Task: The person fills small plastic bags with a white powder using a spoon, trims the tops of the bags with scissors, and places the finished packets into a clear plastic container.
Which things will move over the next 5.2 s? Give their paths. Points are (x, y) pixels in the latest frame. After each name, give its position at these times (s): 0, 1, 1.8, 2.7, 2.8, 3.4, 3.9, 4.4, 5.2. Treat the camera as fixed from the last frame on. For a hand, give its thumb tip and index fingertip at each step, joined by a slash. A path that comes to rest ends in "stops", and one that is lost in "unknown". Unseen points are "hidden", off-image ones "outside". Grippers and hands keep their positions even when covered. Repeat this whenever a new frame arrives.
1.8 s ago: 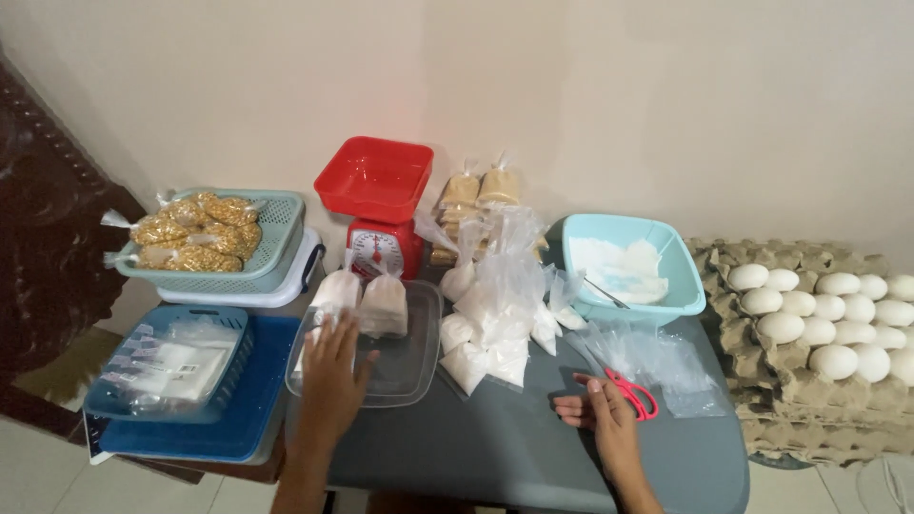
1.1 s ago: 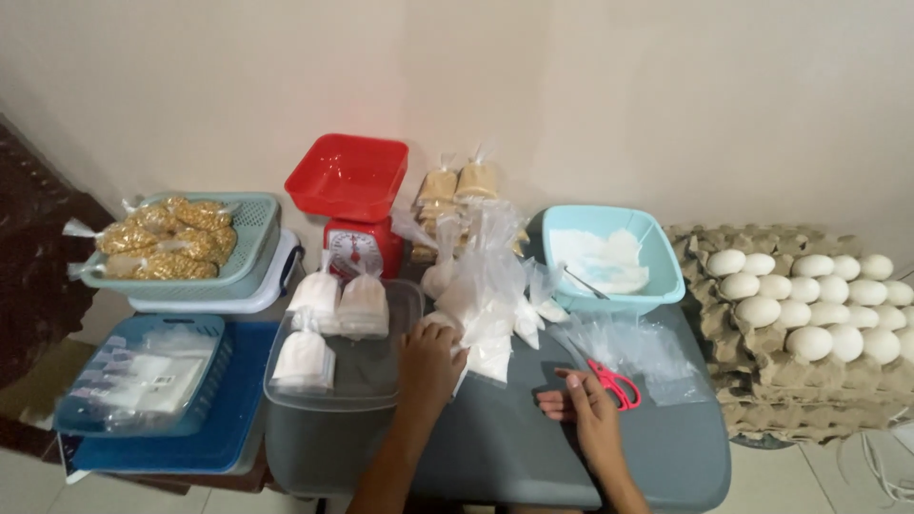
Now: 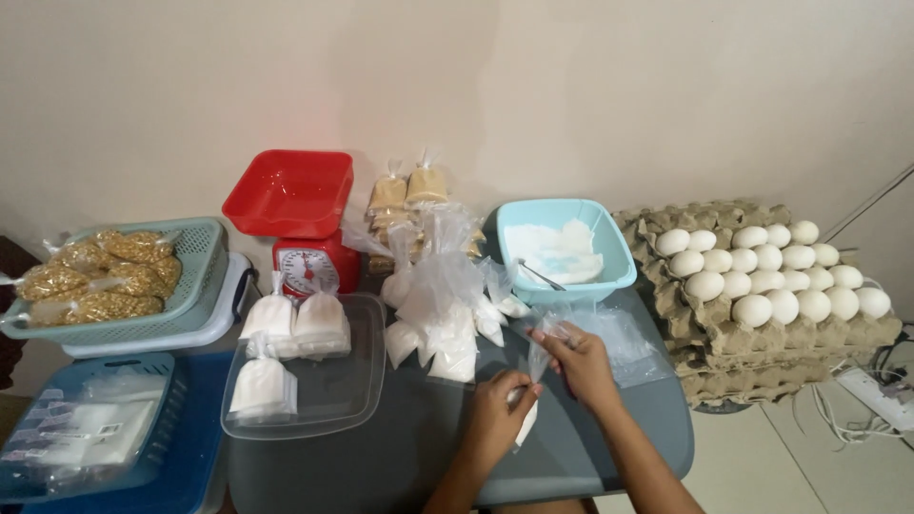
red-handled scissors: (556, 364) (556, 364) (570, 370) (600, 373) (593, 370) (576, 355) (580, 353) (582, 353) (585, 357)
small bag of white powder: (524, 418) (526, 408) (524, 401) (517, 400) (519, 401) (524, 402) stops
left hand: (538, 387)/(532, 388) (531, 371)/(521, 382) (519, 374)/(533, 366) (525, 365)/(533, 332) (526, 369)/(534, 331) (536, 376)/(544, 329) (537, 376)/(544, 328) (538, 375)/(550, 329) (544, 375)/(554, 322)
right hand: (537, 335)/(530, 337) (521, 295)/(526, 301) (583, 375)/(590, 371) (611, 391)/(608, 383) (601, 385)/(597, 378) (575, 371)/(572, 362) (579, 371)/(578, 364) (586, 371)/(585, 367) (585, 374)/(586, 370)

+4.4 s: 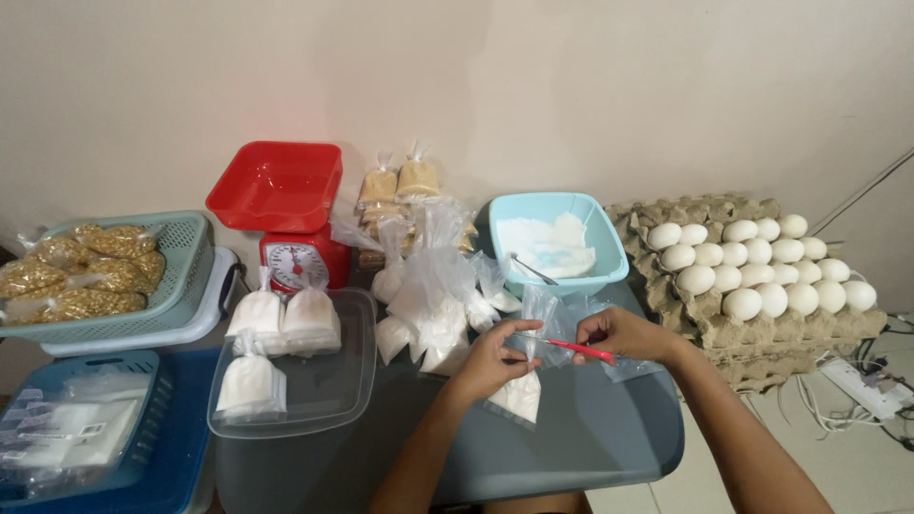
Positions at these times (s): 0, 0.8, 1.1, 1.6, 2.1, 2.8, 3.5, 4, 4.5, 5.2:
red-handled scissors: (574, 347) (577, 351) (581, 352) (584, 372) (557, 354) (564, 357) stops
small bag of white powder: (518, 397) (520, 398) (520, 396) (517, 398) (514, 387) (506, 370) (499, 370) (503, 357) stops
left hand: (531, 369)/(543, 324) (536, 369)/(546, 316) (533, 368)/(530, 310) (522, 366)/(531, 366) (518, 382)/(518, 354) (497, 353)/(487, 330) (505, 347)/(505, 356) (507, 360)/(504, 340) (512, 377)/(506, 340) (508, 347)/(508, 353)
right hand: (578, 365)/(577, 361) (577, 367)/(578, 364) (593, 370)/(596, 360) (596, 384)/(596, 381) (568, 365)/(569, 352) (505, 373)/(504, 367) (504, 368)/(499, 377) (508, 368)/(502, 366) (514, 359)/(504, 367) (514, 357)/(503, 363)

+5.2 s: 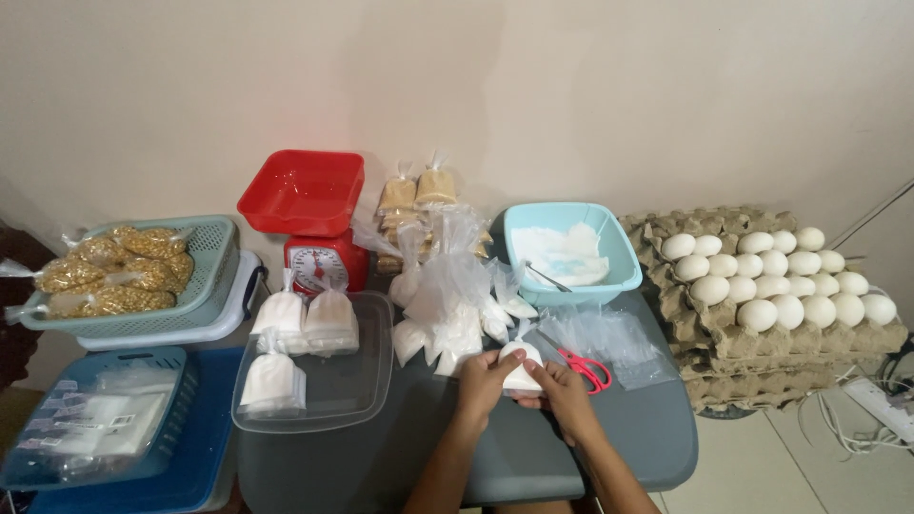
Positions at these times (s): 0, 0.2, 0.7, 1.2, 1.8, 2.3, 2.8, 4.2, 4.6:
small bag of white powder: (521, 367) (522, 367) (516, 376) (518, 369) (515, 368) (320, 373) (253, 369) (272, 369) (272, 369)
left hand: (523, 352)/(523, 359) (523, 352)/(523, 360) (523, 349)/(520, 363) (510, 342)/(509, 368) (515, 357)/(516, 361) (328, 354)/(335, 365) (261, 350)/(259, 354) (291, 369)/(279, 335) (291, 369)/(278, 333)

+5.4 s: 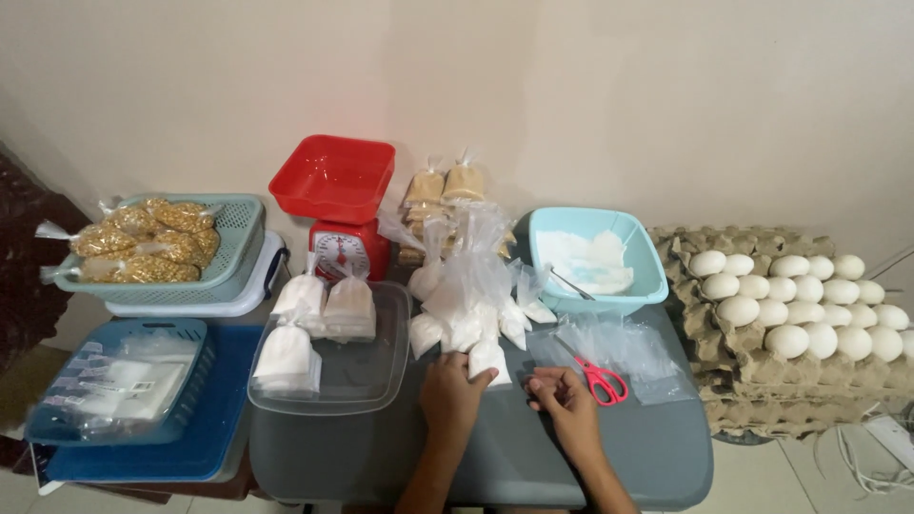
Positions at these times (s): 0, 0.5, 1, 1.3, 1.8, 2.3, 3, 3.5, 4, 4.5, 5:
red-handled scissors: (596, 377) (596, 377) (596, 377) (596, 377) (596, 377) (596, 377) (596, 377) (596, 377) (593, 375) (595, 371) (617, 385)
small bag of white powder: (487, 361) (552, 397) (550, 390) (545, 386) (544, 377) (545, 373) (548, 384) (540, 401) (537, 407) stops
left hand: (496, 373)/(471, 372) (558, 413)/(546, 389) (555, 382)/(544, 391) (538, 372)/(525, 391) (550, 387)/(544, 367) (547, 391)/(537, 355) (546, 391)/(535, 358) (543, 374)/(549, 355) (545, 375)/(550, 353) (537, 370)/(548, 353) (546, 377)/(558, 346)
right hand: (535, 382)/(536, 374) (556, 393)/(543, 375) (557, 380)/(549, 376) (559, 378)/(552, 365) (555, 383)/(557, 361) (554, 386)/(565, 354) (554, 377)/(555, 380) (537, 389)/(555, 400) (603, 389)/(612, 377) (604, 390)/(616, 389) (629, 407)/(627, 397)

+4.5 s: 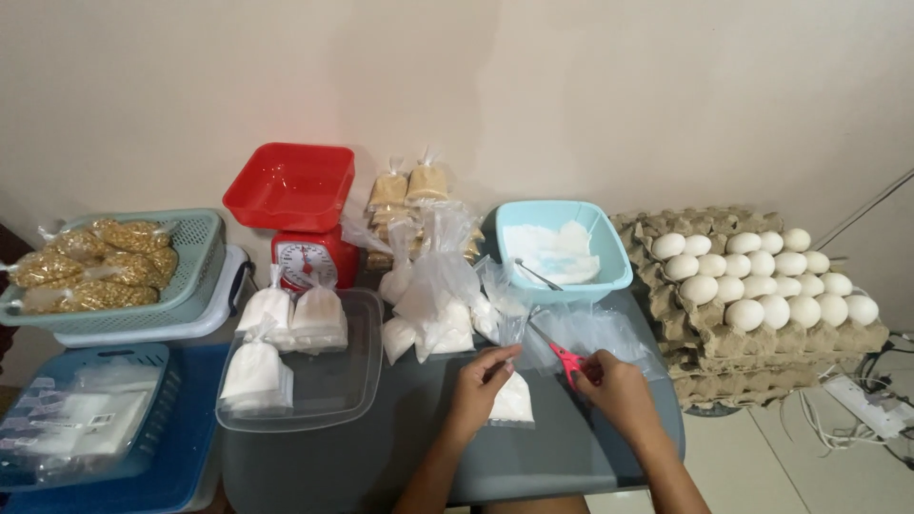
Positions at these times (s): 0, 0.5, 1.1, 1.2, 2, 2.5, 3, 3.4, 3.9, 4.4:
red-handled scissors: (567, 360) (587, 372) (568, 361) (565, 357) (568, 357) (573, 358) (595, 348) (563, 358) stops
left hand: (510, 364)/(520, 347) (519, 370)/(529, 339) (520, 377)/(535, 335) (519, 377)/(535, 335) (524, 379)/(538, 336) (525, 379)/(539, 335) (528, 383)/(537, 332) (532, 383)/(531, 336) (532, 368)/(522, 340) (502, 359)/(498, 350)
right hand: (577, 377)/(588, 376) (600, 392)/(598, 383) (564, 375)/(563, 366) (564, 376)/(561, 365) (569, 371)/(566, 364) (571, 372)/(572, 369) (609, 366)/(601, 362) (569, 369)/(572, 356) (537, 385)/(541, 368) (499, 378)/(526, 390)

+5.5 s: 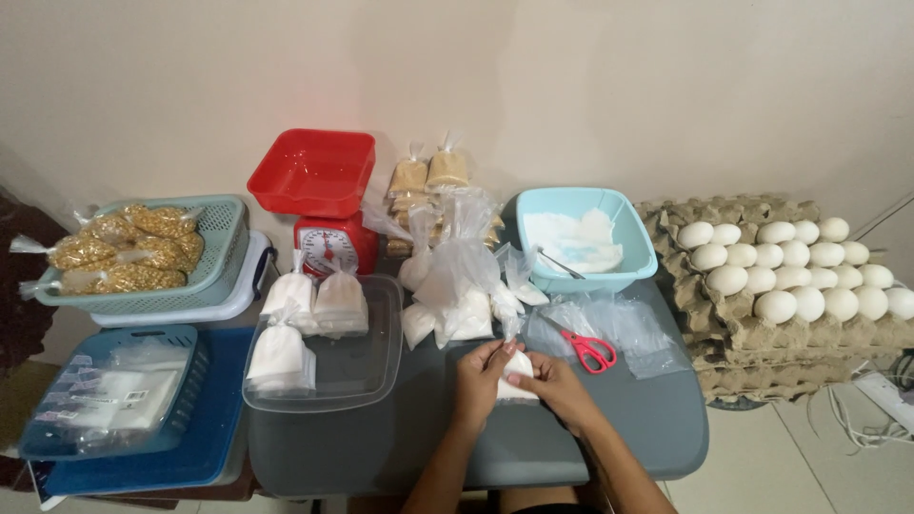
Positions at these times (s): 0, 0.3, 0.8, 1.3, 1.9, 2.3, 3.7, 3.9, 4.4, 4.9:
small bag of white powder: (516, 376) (522, 363) (521, 366) (522, 377) (521, 378) (522, 378) (347, 359) (338, 365) (333, 371) (333, 371)
left hand: (512, 346)/(517, 340) (517, 353)/(521, 346) (516, 355)/(520, 349) (519, 347)/(513, 361) (515, 347)/(508, 366) stops
right hand: (508, 376)/(506, 374) (515, 368)/(515, 356) (518, 361)/(517, 363) (530, 350)/(518, 363) (524, 349)/(514, 365) (527, 350)/(515, 364) (351, 337)/(359, 352) (340, 347)/(351, 343) (329, 393)/(324, 357) (311, 445)/(329, 356)

